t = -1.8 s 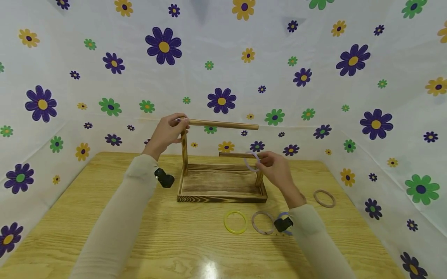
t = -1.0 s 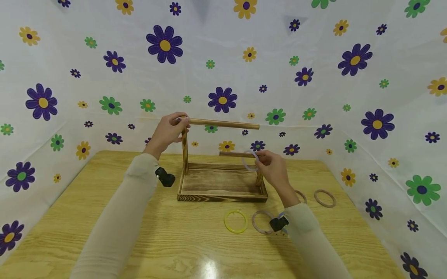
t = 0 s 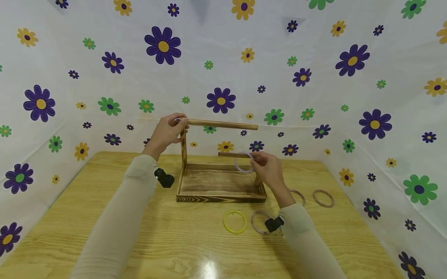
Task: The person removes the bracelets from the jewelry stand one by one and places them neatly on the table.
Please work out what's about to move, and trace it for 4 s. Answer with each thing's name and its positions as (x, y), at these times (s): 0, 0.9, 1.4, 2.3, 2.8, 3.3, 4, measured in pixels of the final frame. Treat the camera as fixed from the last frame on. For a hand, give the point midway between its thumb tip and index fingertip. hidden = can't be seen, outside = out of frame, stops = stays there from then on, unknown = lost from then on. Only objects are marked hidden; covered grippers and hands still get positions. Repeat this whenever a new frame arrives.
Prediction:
pale lavender bracelet: (244, 162) (242, 162) (240, 162) (234, 162) (232, 162) (228, 162) (225, 162)
right hand: (251, 158) (249, 157) (247, 158) (241, 158) (238, 157) (235, 157) (232, 157)

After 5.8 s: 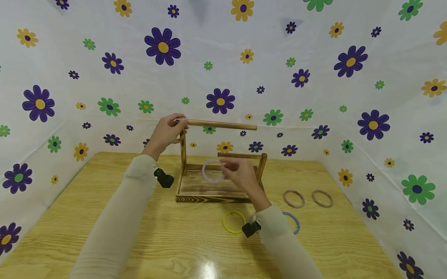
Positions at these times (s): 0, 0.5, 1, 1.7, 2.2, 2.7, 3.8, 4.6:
pale lavender bracelet: (214, 171) (212, 179) (209, 186) (207, 193) (206, 197) (205, 205) (204, 213) (203, 216)
right hand: (222, 164) (219, 172) (216, 177) (214, 183) (212, 187) (211, 193) (209, 202) (209, 204)

